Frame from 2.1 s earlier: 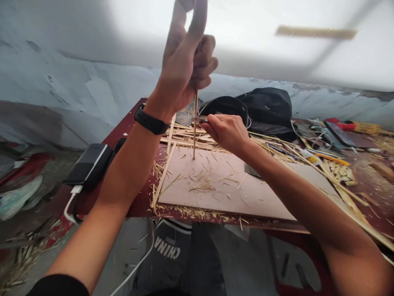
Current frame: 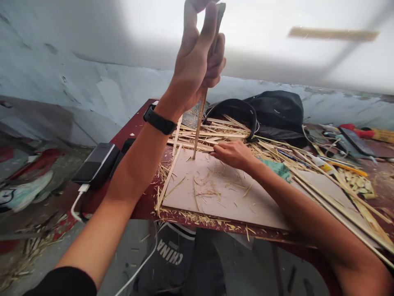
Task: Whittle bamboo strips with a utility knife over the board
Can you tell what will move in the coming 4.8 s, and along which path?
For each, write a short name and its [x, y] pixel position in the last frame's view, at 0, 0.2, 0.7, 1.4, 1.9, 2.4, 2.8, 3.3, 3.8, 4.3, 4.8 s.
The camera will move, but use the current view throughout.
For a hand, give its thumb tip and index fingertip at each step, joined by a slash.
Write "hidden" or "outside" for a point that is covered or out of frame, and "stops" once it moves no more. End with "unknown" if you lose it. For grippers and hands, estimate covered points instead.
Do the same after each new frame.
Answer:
tapered bamboo strip: [204, 97] [206, 95] [209, 92] [211, 96] [209, 98] [219, 99] [222, 97] [226, 97] [226, 92] [230, 94] [222, 92]
yellow and black utility knife: [214, 149] [221, 142] [220, 123] [217, 112] [216, 114] [225, 110] [229, 112] [229, 119] [229, 139] [233, 108] [224, 118]
left hand: [218, 2]/[221, 6] outside/[223, 3] outside/[227, 4] outside outside outside outside outside outside outside outside
right hand: [211, 155]/[218, 155] [217, 143]/[225, 146] [215, 128]/[222, 131] [216, 118]/[220, 117] [215, 119]/[219, 120] [221, 122]/[225, 125] [225, 121]/[231, 122] [227, 125]/[230, 127] [226, 146]/[229, 147] [230, 114]/[232, 117] [221, 125]/[224, 129]

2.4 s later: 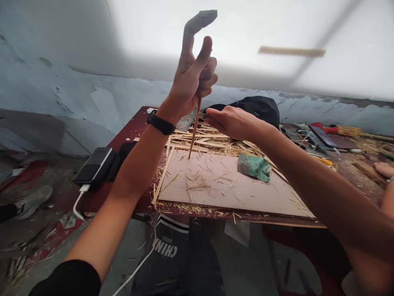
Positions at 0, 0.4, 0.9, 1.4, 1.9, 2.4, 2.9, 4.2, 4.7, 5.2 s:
tapered bamboo strip: [199, 104] [202, 103] [205, 103] [205, 99] [209, 100] [203, 99] [197, 98] [198, 101] [207, 101] [208, 101]
yellow and black utility knife: [207, 113] [210, 114] [211, 121] [214, 138] [214, 112] [207, 120] [209, 146] [205, 127] [213, 124] [203, 159]
left hand: [218, 30]/[216, 3] [219, 21]/[225, 14] [225, 30]/[232, 27] [220, 28]/[226, 33] [227, 37]/[241, 37] [216, 36]/[230, 30] [201, 35]/[213, 38] [201, 39]/[201, 41] [227, 28]/[225, 40] [232, 25]/[229, 43]
right hand: [204, 123]/[209, 125] [207, 122]/[213, 123] [209, 125]/[214, 128] [212, 144]/[215, 145] [211, 117]/[214, 119] [205, 126]/[209, 129] [207, 151]/[212, 152] [202, 131]/[207, 133] [210, 126]/[214, 130] [204, 159]/[207, 159]

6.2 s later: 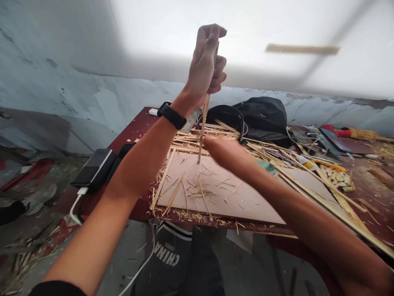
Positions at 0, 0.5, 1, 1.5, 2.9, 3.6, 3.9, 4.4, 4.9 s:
tapered bamboo strip: [206, 103] [208, 105] [209, 104] [215, 104] [204, 103] [207, 104] [207, 105] [209, 103] [203, 99]
yellow and black utility knife: [206, 142] [209, 135] [208, 150] [217, 124] [207, 134] [209, 135] [208, 146] [208, 153] [210, 164]
left hand: [226, 22]/[222, 41] [222, 30]/[222, 47] [225, 23]/[222, 46] [235, 30]/[227, 21] [214, 38]/[211, 47] [214, 38]/[220, 42] [212, 41]/[220, 40] [215, 41]/[219, 41] [200, 21]/[206, 32]
right hand: [204, 146]/[207, 149] [208, 138]/[212, 140] [207, 153]/[211, 154] [214, 127]/[218, 130] [205, 142]/[210, 144] [207, 141]/[211, 143] [207, 149]/[210, 151] [206, 159]/[210, 160] [209, 167]/[216, 169]

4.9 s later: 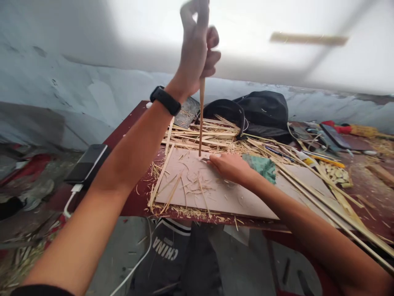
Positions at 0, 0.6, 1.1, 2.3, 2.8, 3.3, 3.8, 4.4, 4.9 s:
tapered bamboo strip: [203, 90] [205, 100] [205, 104] [206, 108] [204, 117] [204, 114] [202, 104] [204, 106] [207, 111]
yellow and black utility knife: [209, 160] [214, 118] [213, 118] [214, 122] [209, 134] [208, 130] [208, 129] [212, 121] [207, 146]
left hand: outside/[208, 12] [212, 6]/[219, 42] [214, 8]/[227, 32] [230, 14]/outside [188, 55]/[210, 60] [209, 34]/[225, 49] [214, 23]/[218, 28] [222, 23]/[218, 17] [222, 37]/outside
right hand: [209, 163]/[215, 165] [210, 121]/[217, 128] [209, 121]/[216, 127] [210, 127]/[216, 132] [206, 140]/[212, 142] [205, 138]/[211, 141] [204, 134]/[209, 137] [208, 126]/[214, 130] [205, 149]/[211, 151]

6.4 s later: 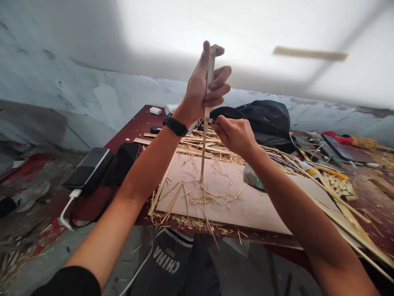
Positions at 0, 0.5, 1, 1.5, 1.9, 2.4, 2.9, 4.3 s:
tapered bamboo strip: [207, 115] [210, 119] [214, 113] [217, 115] [218, 112] [218, 117] [219, 120] [211, 114]
yellow and black utility knife: [215, 123] [217, 127] [223, 125] [222, 125] [231, 129] [234, 130] [227, 126] [215, 141]
left hand: [217, 29]/[220, 59] [226, 42]/[233, 54] [246, 5]/[244, 42] [251, 18]/[253, 39] [250, 10]/[252, 36] [258, 20]/[251, 5] [251, 20]/[260, 17] [214, 31]/[227, 59]
right hand: [212, 125]/[216, 132] [213, 132]/[222, 139] [220, 130]/[226, 137] [218, 133]/[225, 136] [219, 139]/[225, 141] [225, 141]/[233, 145] [221, 134]/[231, 141] [211, 143]/[216, 148]

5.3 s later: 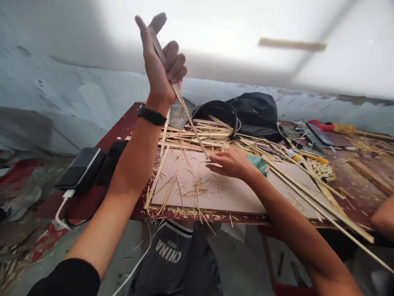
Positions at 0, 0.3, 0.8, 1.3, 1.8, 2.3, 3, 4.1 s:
tapered bamboo strip: [179, 95] [177, 99] [180, 98] [219, 114] [212, 154] [199, 138] stops
yellow and black utility knife: [214, 160] [219, 148] [231, 145] [264, 138] [252, 128] [218, 137] [207, 144] [208, 143]
left hand: [134, 19]/[166, 19] [112, 26]/[151, 25] [109, 30]/[142, 31] [157, 78]/[161, 87] [211, 171]/[203, 151] [204, 154]/[189, 140] [204, 152]/[187, 141] [204, 151]/[187, 143]
right hand: [208, 164]/[215, 164] [211, 153]/[213, 153] [219, 145]/[224, 149] [262, 123]/[260, 128] [250, 112]/[245, 115] [218, 136]/[217, 145] [203, 143]/[209, 145] [203, 143]/[209, 145]

